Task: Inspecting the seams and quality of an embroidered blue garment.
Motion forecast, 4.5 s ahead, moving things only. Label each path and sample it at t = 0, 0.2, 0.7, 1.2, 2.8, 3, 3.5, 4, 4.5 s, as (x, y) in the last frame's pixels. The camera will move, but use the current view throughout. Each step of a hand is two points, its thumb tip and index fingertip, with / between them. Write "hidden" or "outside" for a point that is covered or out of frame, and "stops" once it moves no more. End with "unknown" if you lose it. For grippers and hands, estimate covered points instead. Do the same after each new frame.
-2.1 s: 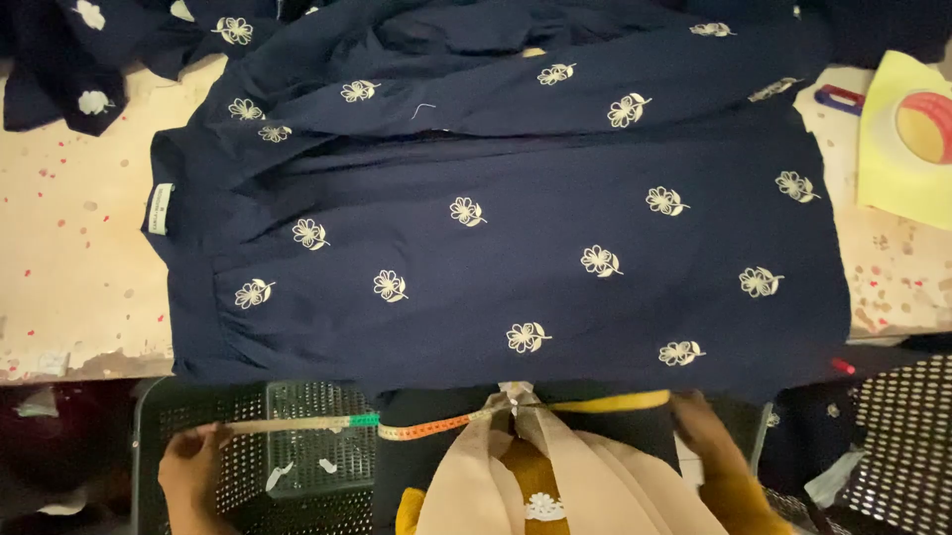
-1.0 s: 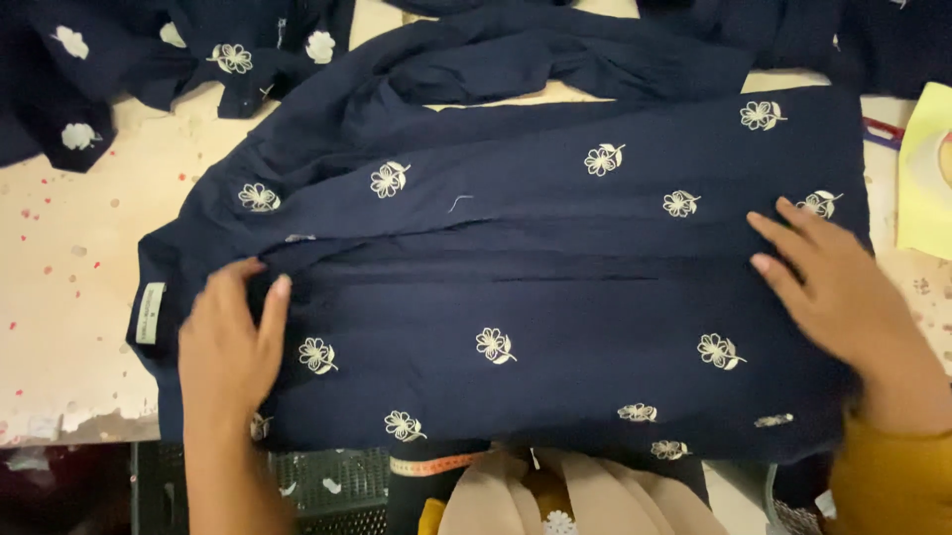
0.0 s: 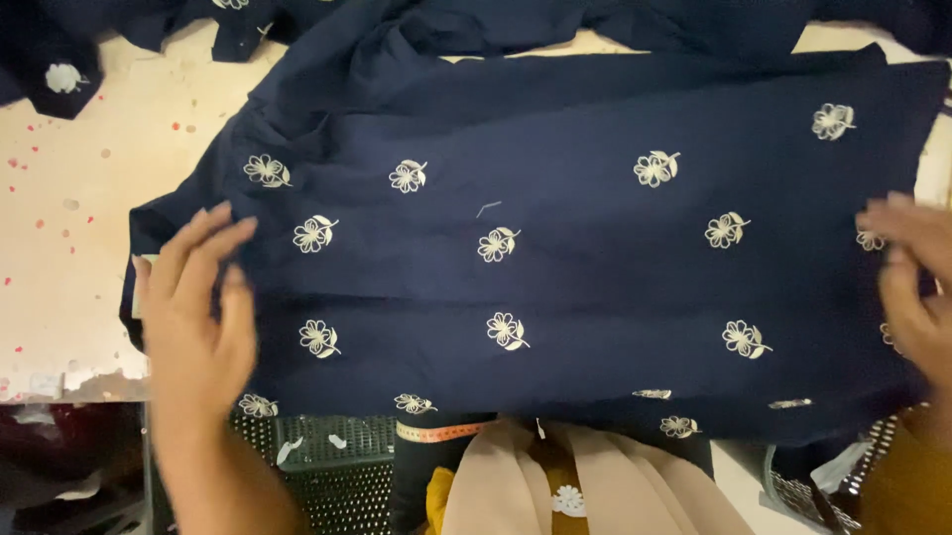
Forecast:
navy blue embroidered shirt: (521, 245) (522, 248) (545, 240) (631, 311) outside (526, 47) (553, 213) (557, 214) (561, 218)
left hand: (231, 272)/(253, 227) (319, 265)/(279, 208) (444, 147)/(438, 113) (625, 220)/(653, 180) unknown
right hand: (906, 252)/(865, 217) (759, 274)/(770, 202) (731, 359)/(753, 293) (701, 144)/(680, 103) outside outside (794, 379)/(783, 353) (712, 309)/(730, 240) (933, 286)/(909, 229)

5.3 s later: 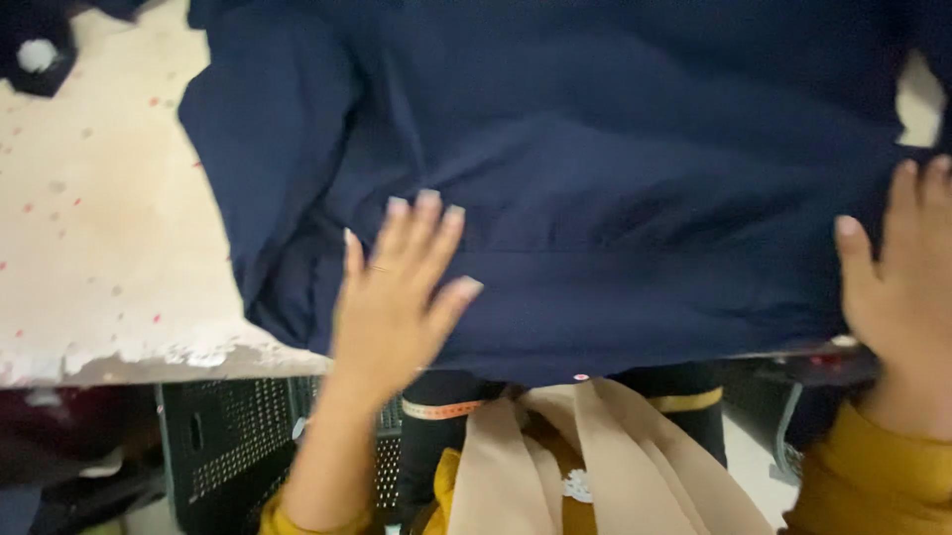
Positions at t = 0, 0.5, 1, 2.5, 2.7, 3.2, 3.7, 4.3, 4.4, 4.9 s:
navy blue embroidered shirt: (550, 178) (483, 188) (512, 181) (446, 166) (418, 162) (466, 162) (471, 154) (468, 145) (489, 143) (396, 102)
left hand: (449, 276)/(439, 209) (46, 259)/(95, 240) (324, 238)/(276, 164) (347, 274)/(293, 193) (351, 278)/(295, 191) (349, 275)/(293, 190) (344, 272)/(291, 188) (461, 239)/(405, 139) (625, 307)/(617, 115) (654, 166)/(582, 65)

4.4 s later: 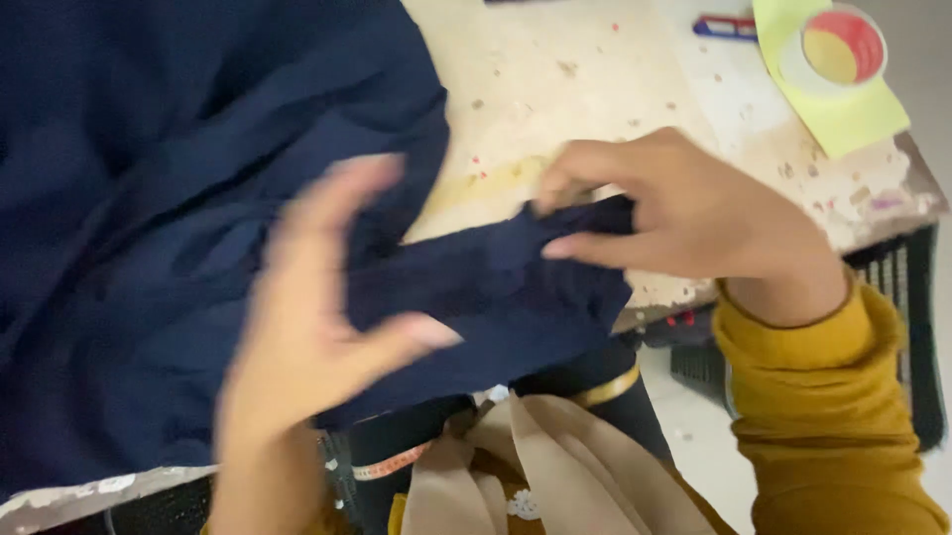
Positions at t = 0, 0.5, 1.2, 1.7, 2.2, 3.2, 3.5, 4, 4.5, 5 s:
navy blue embroidered shirt: (253, 230) (188, 212) (194, 216) (214, 224) (221, 218) (212, 220) (211, 220) (208, 222) (184, 215) (185, 217)
left hand: (424, 330)/(358, 182) (425, 208)/(345, 144) (415, 214)/(325, 109) (454, 237)/(391, 129) (449, 236)/(400, 132) (427, 213)/(361, 125) (432, 214)/(372, 138) (413, 205)/(348, 137) (411, 224)/(411, 263) (423, 239)/(412, 271)
right hand: (554, 255)/(541, 209) (447, 186)/(419, 155) (450, 144)/(452, 136) (447, 155)/(461, 167) (451, 143)/(463, 163) (438, 177)/(441, 167) (462, 133)/(463, 145) (479, 180)/(435, 139) (466, 186)/(486, 221) (479, 210)/(505, 230)

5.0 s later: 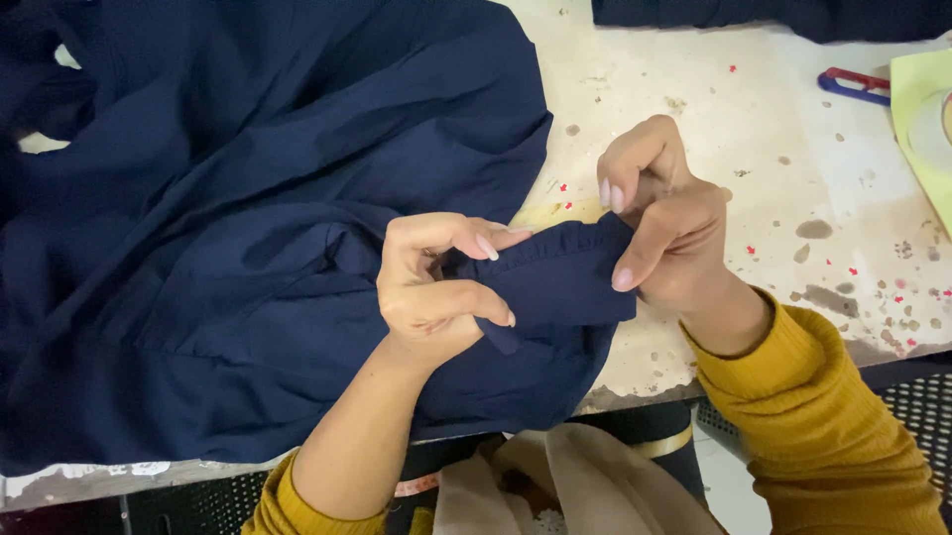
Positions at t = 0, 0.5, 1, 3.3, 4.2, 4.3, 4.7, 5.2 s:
navy blue embroidered shirt: (290, 230) (287, 233) (284, 235) (376, 246) (398, 269) (401, 274) (492, 250) (490, 266)
left hand: (531, 284)/(512, 316) (524, 281)/(508, 322) (511, 266)/(503, 322) (405, 426)/(365, 345) unknown

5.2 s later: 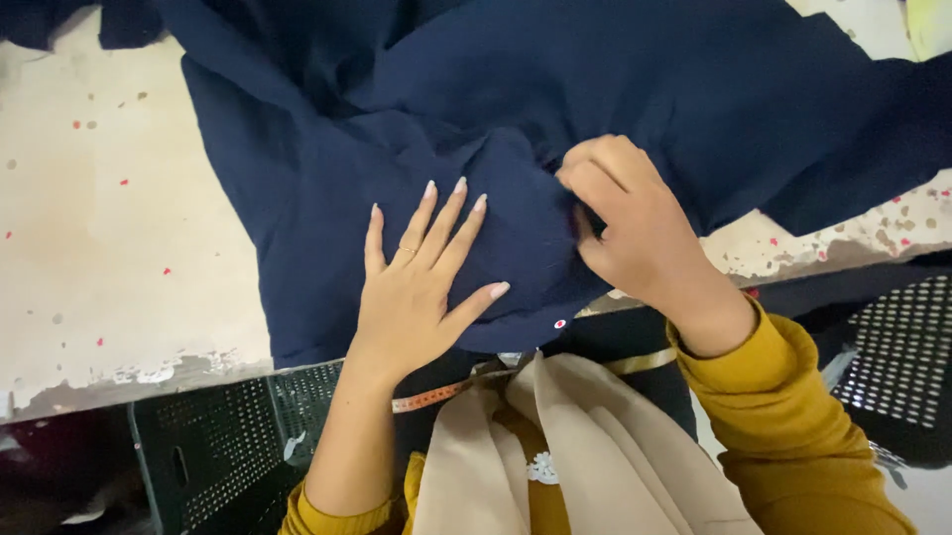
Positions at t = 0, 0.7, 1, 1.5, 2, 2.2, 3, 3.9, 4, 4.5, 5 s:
navy blue embroidered shirt: (491, 156) (487, 176) (484, 170) (484, 162) (503, 158) (500, 152) (498, 146) (489, 142) (493, 142) (433, 152) (436, 150)
left hand: (505, 283)/(486, 201) (509, 290)/(486, 203) (512, 296)/(476, 200) (486, 278)/(469, 205) (489, 282)/(474, 213) (545, 284)/(517, 285) (511, 289)/(511, 278) (452, 234)/(428, 174) (446, 233)/(424, 174) (344, 240)/(316, 170) (422, 261)/(390, 178)
right hand: (575, 208)/(559, 193) (564, 222)/(549, 229) (595, 233)/(582, 240) (596, 205)/(624, 208) (624, 211)/(637, 181) (560, 251)/(569, 240) (541, 281)/(530, 276) (567, 259)/(574, 252) (559, 255)/(558, 241) (838, 156)/(864, 150) (590, 253)/(595, 237)

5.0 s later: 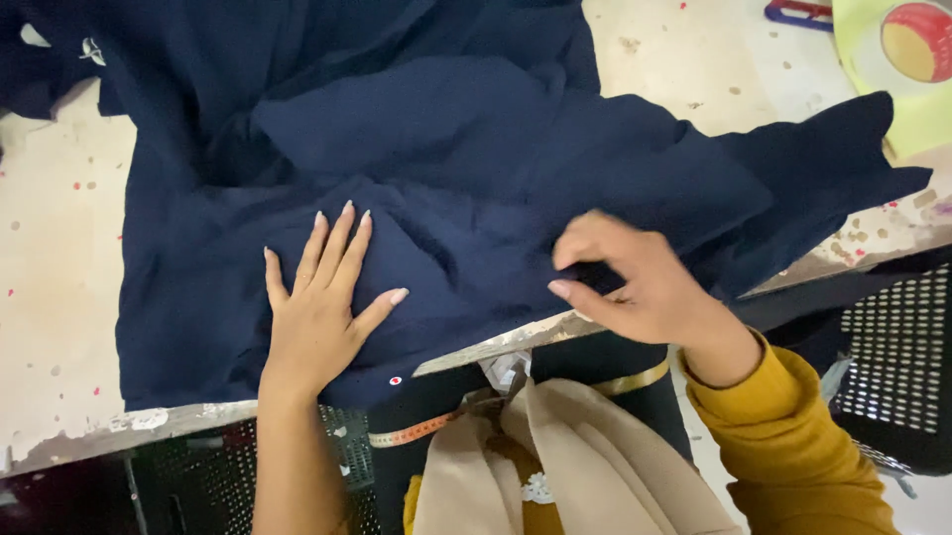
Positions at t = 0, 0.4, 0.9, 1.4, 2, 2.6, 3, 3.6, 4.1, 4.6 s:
navy blue embroidered shirt: (409, 193) (405, 197) (407, 199) (411, 199) (425, 198) (422, 199) (435, 198) (426, 201) (420, 203) (419, 202)
left hand: (403, 295)/(370, 220) (403, 295)/(371, 219) (401, 298)/(369, 222) (397, 299)/(370, 222) (399, 300)/(376, 223) (412, 266)/(396, 206) (419, 265)/(403, 201) (423, 270)/(404, 204) stops
right hand: (555, 279)/(558, 264) (566, 272)/(535, 275) (648, 236)/(633, 240) (562, 326)/(562, 324) (679, 303)/(697, 276) (611, 334)/(595, 303) (787, 279)/(783, 276) (730, 244)/(759, 275) (764, 200)/(773, 187) (720, 266)/(727, 246)

